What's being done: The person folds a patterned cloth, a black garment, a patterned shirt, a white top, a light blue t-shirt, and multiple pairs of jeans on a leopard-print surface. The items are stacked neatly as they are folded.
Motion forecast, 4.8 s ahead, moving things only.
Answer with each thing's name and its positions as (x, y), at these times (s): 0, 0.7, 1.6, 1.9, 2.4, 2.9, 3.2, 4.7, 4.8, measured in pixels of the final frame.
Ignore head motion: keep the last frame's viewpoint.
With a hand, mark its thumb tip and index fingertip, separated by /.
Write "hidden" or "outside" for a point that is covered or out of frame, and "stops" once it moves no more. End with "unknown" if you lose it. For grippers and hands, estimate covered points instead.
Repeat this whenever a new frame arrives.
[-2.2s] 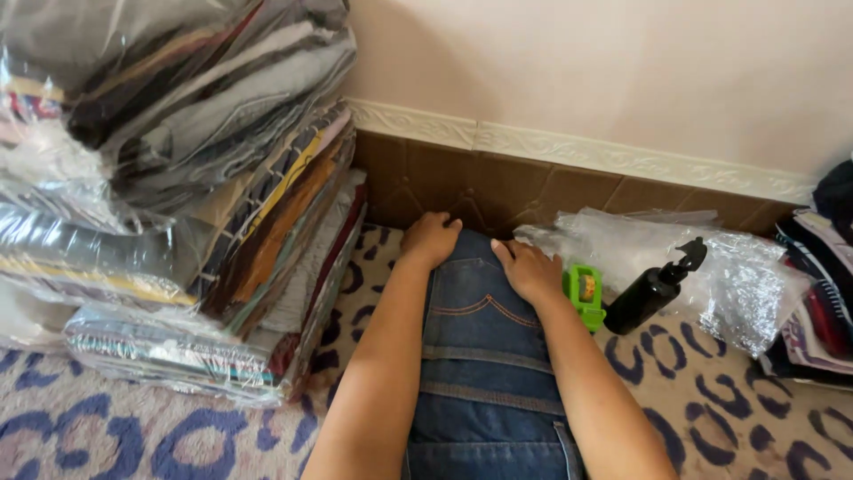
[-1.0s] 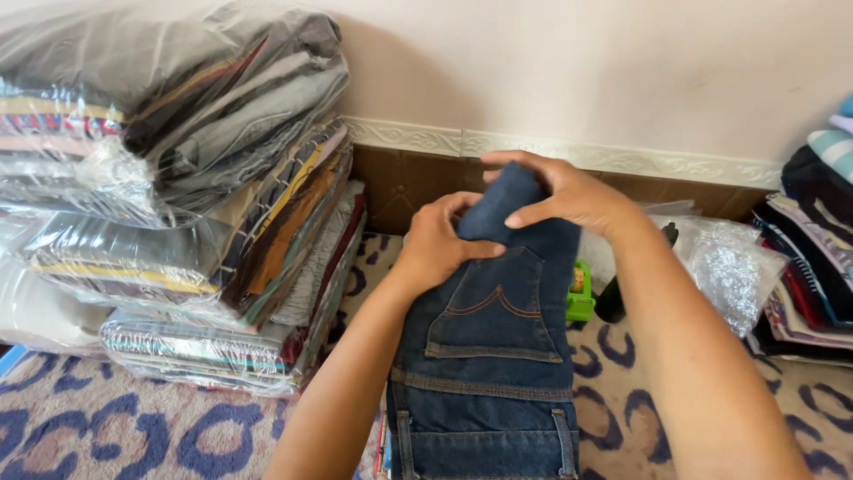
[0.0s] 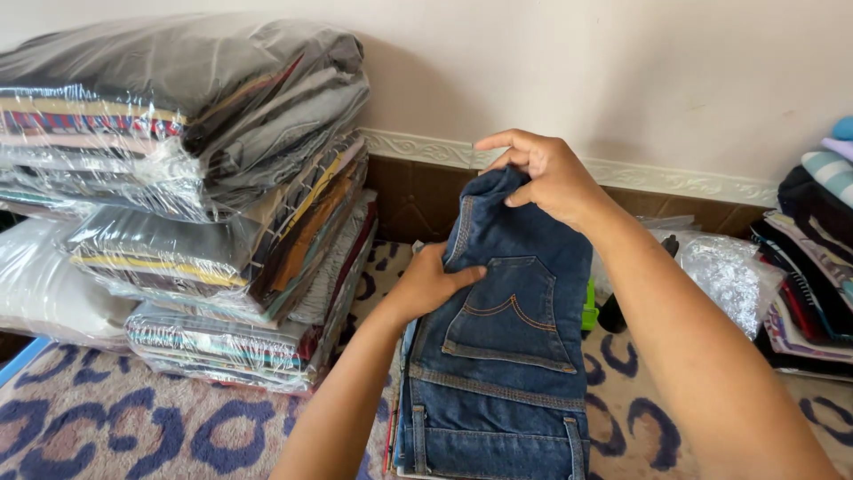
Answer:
dark blue jeans: (504, 327) (510, 317) (463, 260) (511, 239) (533, 277) (747, 420) (741, 431) (689, 439) (689, 439)
light blue jeans: (548, 388) (548, 388) (548, 388) (548, 388) (548, 388) (548, 388) (548, 388) (521, 267) (549, 228)
left hand: (484, 276)/(477, 265) (496, 278)/(470, 231) (343, 321)/(343, 263) (458, 376)/(490, 321) (497, 405)/(524, 358) outside/(629, 442) outside/(604, 411) (455, 313)/(466, 274) (449, 306)/(452, 273)
right hand: (509, 208)/(477, 143) (519, 216)/(519, 195) (551, 129)/(561, 114) (579, 139)/(582, 113) (602, 185)/(604, 165) (841, 349)/(842, 344) (782, 374)/(799, 350) (627, 214)/(604, 168) (679, 173)/(701, 127)

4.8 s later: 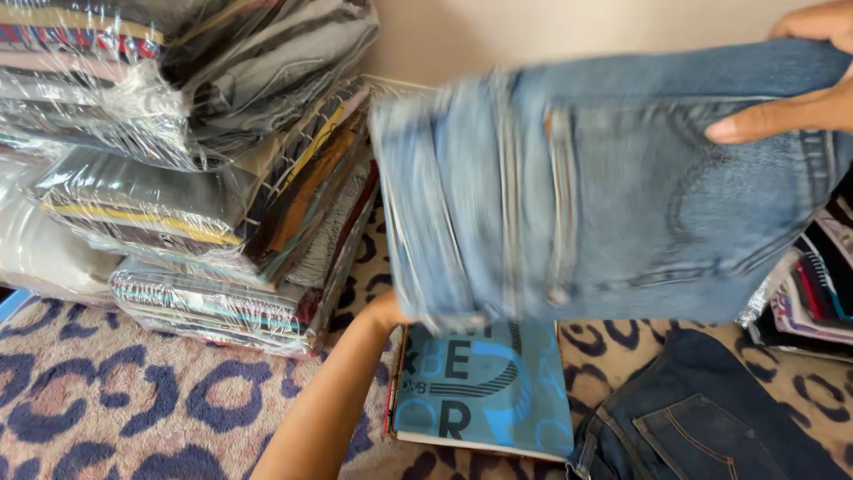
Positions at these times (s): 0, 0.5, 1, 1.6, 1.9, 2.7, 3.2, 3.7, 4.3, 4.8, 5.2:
dark blue jeans: (693, 424) (693, 424) (693, 424) (693, 424) (693, 424) (693, 424) (708, 462) (711, 472) (801, 356) (690, 342) (505, 328)
light blue jeans: (600, 193) (546, 274) (495, 327) (494, 316) (496, 319) (525, 318) (525, 318) (525, 318) (525, 318) (525, 318) hidden
left hand: (457, 279)/(462, 244) (464, 182)/(461, 172) (436, 254)/(431, 255) (434, 256)/(427, 253) (438, 263)/(412, 219) (508, 291)/(509, 263) (588, 384)/(596, 363) (580, 379)/(591, 361) (582, 404)/(595, 369) (522, 269)/(550, 247) (448, 250)/(421, 247)
right hand: (728, 143)/(760, 92) (609, 365)/(599, 331) (561, 410)/(546, 383) (558, 410)/(549, 391) (559, 411)/(587, 343) (644, 350)/(617, 316) (654, 437)/(627, 416) (664, 453)/(627, 427) outside (812, 294)/(773, 254) (553, 277)/(551, 278)

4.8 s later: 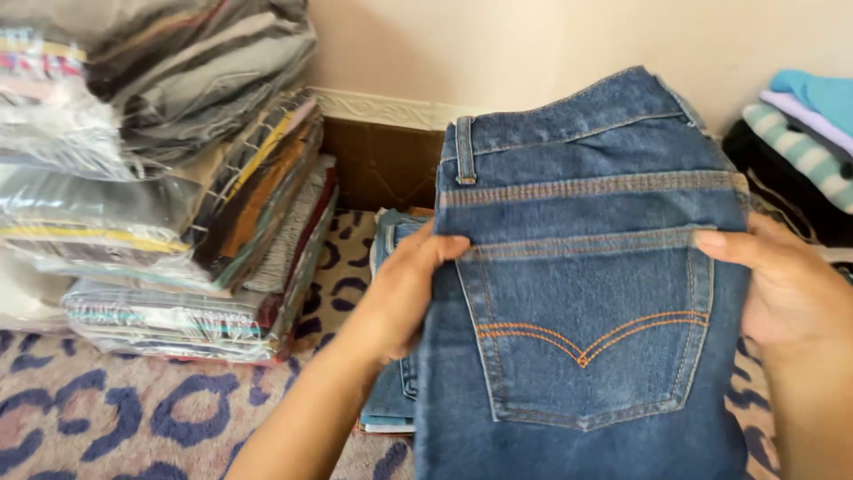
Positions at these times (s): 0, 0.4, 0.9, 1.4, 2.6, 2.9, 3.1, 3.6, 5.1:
dark blue jeans: (584, 287) (458, 312) (452, 300) (450, 297) (452, 300) (449, 303) stops
left hand: (454, 247)/(481, 227) (401, 244)/(378, 247) (390, 255)/(368, 228) (383, 254)/(363, 222) (390, 301)/(362, 269) (381, 315)/(345, 272) (428, 332)/(387, 258) (445, 264)/(418, 221) (435, 205)/(421, 177)
right hand: (710, 247)/(679, 217) (505, 263)/(505, 265) (496, 257)/(502, 243) (495, 248)/(504, 233) (502, 274)/(510, 255) (492, 290)/(517, 260) (502, 329)/(520, 273) (524, 434)/(526, 355) (512, 197)/(520, 175)

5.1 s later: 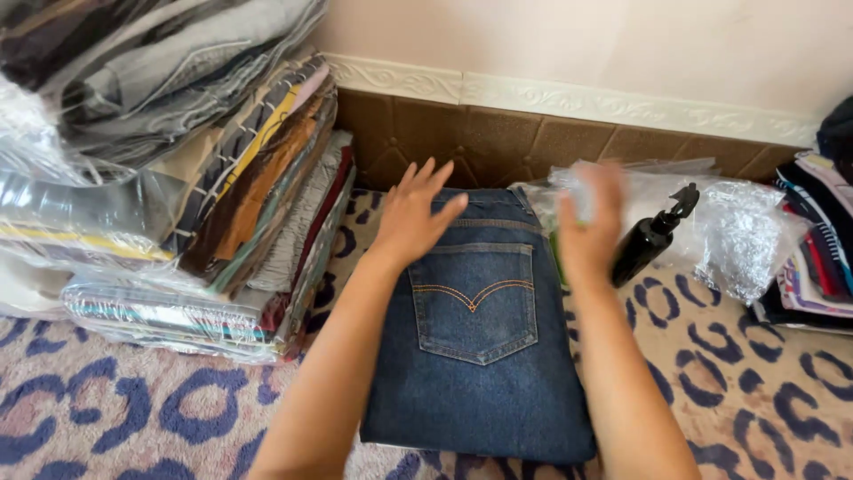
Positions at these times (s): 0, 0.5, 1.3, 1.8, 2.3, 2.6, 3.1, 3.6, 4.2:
dark blue jeans: (477, 320) (477, 320) (477, 320) (477, 320) (477, 320) (477, 320) (483, 319) (481, 320) (585, 399)
black spray bottle: (646, 241) (659, 282) (615, 433) (735, 269) (727, 277) stops
stack of folded clothes: (452, 453) (452, 453) (452, 453) hidden hidden hidden (460, 454) (477, 460) (460, 418)
left hand: (466, 201)/(450, 165) (383, 258)/(384, 234) (371, 258)/(394, 232) (370, 256)/(376, 236) (394, 246)/(396, 254) (384, 251)/(383, 270) (379, 368)/(381, 348) (394, 379)/(398, 361) outside
right hand: (561, 195)/(575, 170) (651, 264)/(680, 219) (586, 406)/(587, 403) (751, 242)/(802, 225) (692, 267)/(731, 249) (593, 317)/(584, 319) (587, 389)/(559, 382) (589, 376)/(562, 380) (790, 383)/(770, 353)

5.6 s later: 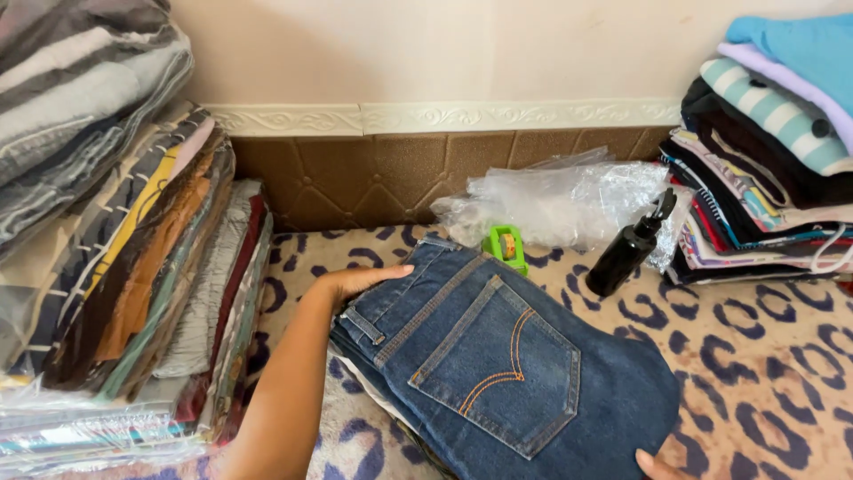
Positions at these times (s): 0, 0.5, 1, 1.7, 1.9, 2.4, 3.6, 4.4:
dark blue jeans: (509, 373) (514, 363) (505, 362) (405, 345) (389, 340) (374, 351) (438, 375) (428, 381)
stack of folded clothes: (386, 407) (378, 392) (374, 411) outside outside outside outside outside
left hand: (412, 269)/(394, 286) (414, 262)/(407, 280) (397, 278)/(393, 289) (332, 472)/(272, 454) unknown

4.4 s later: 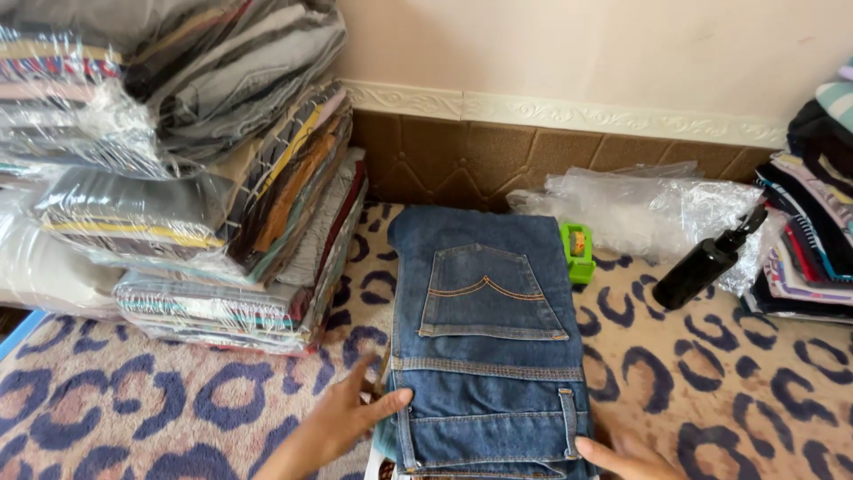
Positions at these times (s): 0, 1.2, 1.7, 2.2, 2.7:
dark blue jeans: (485, 336) (483, 330) (484, 325) (482, 324) (489, 308)
left hand: (408, 384)/(376, 355) (415, 221)/(405, 235) (423, 203)/(385, 195) (481, 193)/(441, 161) (530, 250)/(500, 217)
right hand: (581, 433)/(574, 391) (507, 223)/(523, 215) (510, 215)/(534, 203) (495, 222)/(508, 207) (583, 197)/(622, 181)

